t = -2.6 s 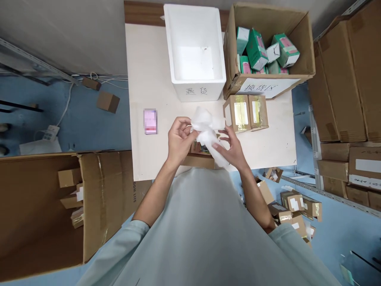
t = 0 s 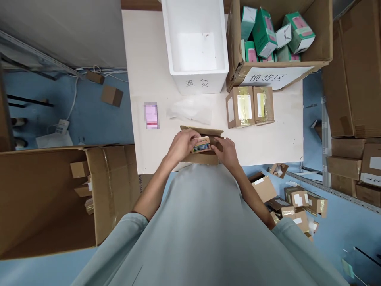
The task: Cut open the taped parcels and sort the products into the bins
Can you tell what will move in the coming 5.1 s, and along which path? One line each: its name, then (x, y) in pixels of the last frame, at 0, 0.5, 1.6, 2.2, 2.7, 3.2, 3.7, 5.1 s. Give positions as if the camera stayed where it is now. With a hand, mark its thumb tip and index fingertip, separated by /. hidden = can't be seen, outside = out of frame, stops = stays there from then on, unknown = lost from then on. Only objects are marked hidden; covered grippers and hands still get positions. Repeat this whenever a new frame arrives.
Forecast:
small orange booklet: (201, 145) (202, 136) (207, 131) (205, 139) (204, 137) (208, 141) (200, 133) (202, 65)
left hand: (198, 139)/(200, 141) (199, 124)/(195, 121) (203, 145)/(198, 139) (200, 144)/(194, 133) (195, 144)/(193, 136) (192, 142)/(191, 141) (194, 134)/(192, 127) (179, 111)/(182, 109)
right hand: (212, 145)/(212, 138) (207, 148)/(209, 136) (214, 139)/(215, 133) (210, 142)/(206, 136) (211, 143)/(206, 137) (213, 141)/(210, 138) (208, 133)/(208, 134) (196, 110)/(196, 100)

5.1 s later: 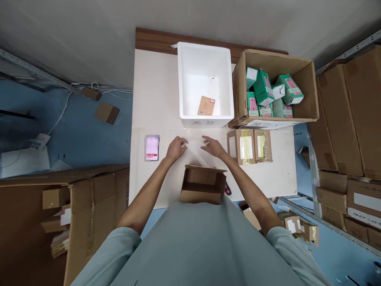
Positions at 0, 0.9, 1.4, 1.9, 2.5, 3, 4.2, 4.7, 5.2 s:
white foam wrap sheet: (196, 151) (213, 191) (206, 184) (206, 184) (263, 229) (292, 248) hidden hidden hidden
open small cardboard box: (203, 184) (203, 184) (203, 184) (204, 183) (251, 219) (286, 244) hidden hidden hidden
taped cardboard parcel: (242, 147) (242, 147) (242, 147) (242, 147) (242, 147) (242, 147) (243, 145) (242, 146) (223, 158)
left hand: (184, 147)/(187, 144) (210, 200)/(210, 187) (196, 188)/(202, 173) (187, 183)/(185, 176) (247, 227)/(242, 204) (283, 235)/(279, 225) (212, 201)/(211, 192) (204, 197)/(206, 188) (193, 181)/(189, 169)
right hand: (202, 148)/(202, 137) (210, 187)/(210, 187) (208, 188)/(205, 183) unknown

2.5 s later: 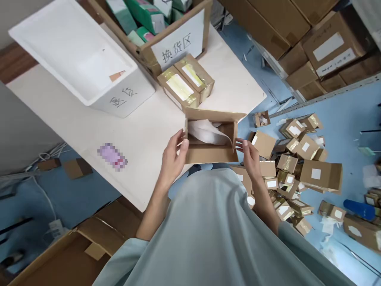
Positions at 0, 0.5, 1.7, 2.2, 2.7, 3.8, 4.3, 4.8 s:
white foam wrap sheet: (207, 132) (275, 136) hidden hidden hidden hidden hidden hidden
open small cardboard box: (211, 137) (274, 139) hidden hidden hidden hidden hidden hidden
taped cardboard parcel: (179, 89) (179, 89) (178, 89) (178, 90) (168, 115) (169, 148) (179, 154) (172, 151)
left hand: (187, 140)/(185, 130) (260, 133)/(257, 129) (173, 151)/(174, 147) (161, 153)/(165, 147) (153, 152)/(146, 146) (161, 163)/(159, 161) (178, 169)/(174, 166) (167, 169)/(163, 164)
right hand: (245, 142)/(234, 140) (295, 148)/(283, 153) (180, 107)/(187, 91) (182, 108)/(188, 96) (181, 126)/(179, 114) (182, 138)/(182, 134) (193, 142)/(192, 144) unknown

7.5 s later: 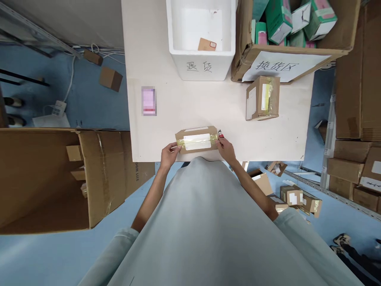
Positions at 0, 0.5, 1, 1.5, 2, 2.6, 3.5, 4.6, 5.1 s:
taped cardboard parcel: (197, 140) (195, 133) (195, 134) (196, 134) (192, 135) (188, 139) stops
taped cardboard parcel: (263, 98) (264, 97) (245, 92) stops
red and black utility knife: (220, 134) (220, 134) (220, 134) (222, 140) (211, 137) (165, 145) (161, 144) (217, 137) (218, 136)
left hand: (183, 145)/(180, 144) (180, 137)/(177, 137) (180, 137)/(177, 137) (180, 138)/(178, 136) (176, 139)/(175, 133) (175, 144)/(175, 137) (176, 144)/(176, 137) (174, 143)/(172, 137) (174, 140)/(171, 135)
right hand: (216, 139)/(214, 139) (252, 114)/(272, 109) (235, 111)/(254, 102) (221, 144)/(224, 137) (217, 134)/(217, 136) (182, 146)/(182, 138) (183, 143)/(179, 138) (232, 139)/(221, 135) (217, 138)/(213, 136)

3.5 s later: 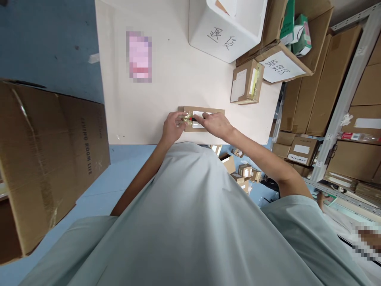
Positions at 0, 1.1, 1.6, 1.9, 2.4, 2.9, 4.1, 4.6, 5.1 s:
taped cardboard parcel: (201, 118) (201, 118) (197, 117) (192, 121) (190, 118) (199, 114) (204, 113) stops
red and black utility knife: (196, 119) (238, 119) (231, 119) (227, 126) (229, 123) (233, 114) (202, 125) (202, 130) (202, 131)
left hand: (185, 123)/(186, 115) (185, 121)/(181, 114) (185, 118)/(179, 112) (178, 116)/(171, 110) (159, 113)/(157, 108) (181, 123)/(181, 120) (196, 110)/(192, 107) (194, 109)/(192, 107) (191, 111)/(191, 108)
right hand: (206, 121)/(195, 116) (240, 123)/(229, 119) (222, 121)/(216, 119) (217, 129)/(210, 125) (218, 125)/(210, 125) (224, 115)/(217, 110) (202, 131)/(198, 120) (204, 138)/(201, 127) (206, 141)/(201, 129)

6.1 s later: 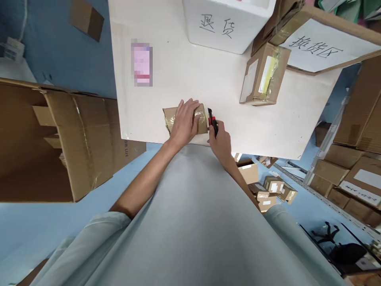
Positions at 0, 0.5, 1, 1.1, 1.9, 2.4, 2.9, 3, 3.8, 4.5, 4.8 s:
taped cardboard parcel: (186, 120) (185, 121) (184, 121) (184, 120) (186, 120) (172, 123) (162, 124) (167, 123) (201, 123) stops
red and black utility knife: (213, 123) (211, 128) (209, 129) (208, 129) (209, 135) (219, 132) (198, 128) (201, 129) (194, 130) (190, 127) (191, 126)
left hand: (204, 115)/(204, 104) (204, 119)/(204, 113) (200, 118)/(205, 115) (200, 118)/(205, 115) (200, 117)/(205, 117) (177, 121)/(181, 116) (131, 130)/(136, 118) (138, 128)/(142, 117) (183, 128)/(183, 119) stops
right hand: (211, 125)/(210, 123) (210, 132)/(209, 122) (208, 134)/(210, 122) (208, 134)/(210, 122) (208, 146)/(214, 130) (215, 135)/(214, 134) (194, 120)/(195, 127) (198, 122)/(199, 129) (194, 133)/(194, 128) (198, 128)/(194, 125) (201, 127)/(197, 126)

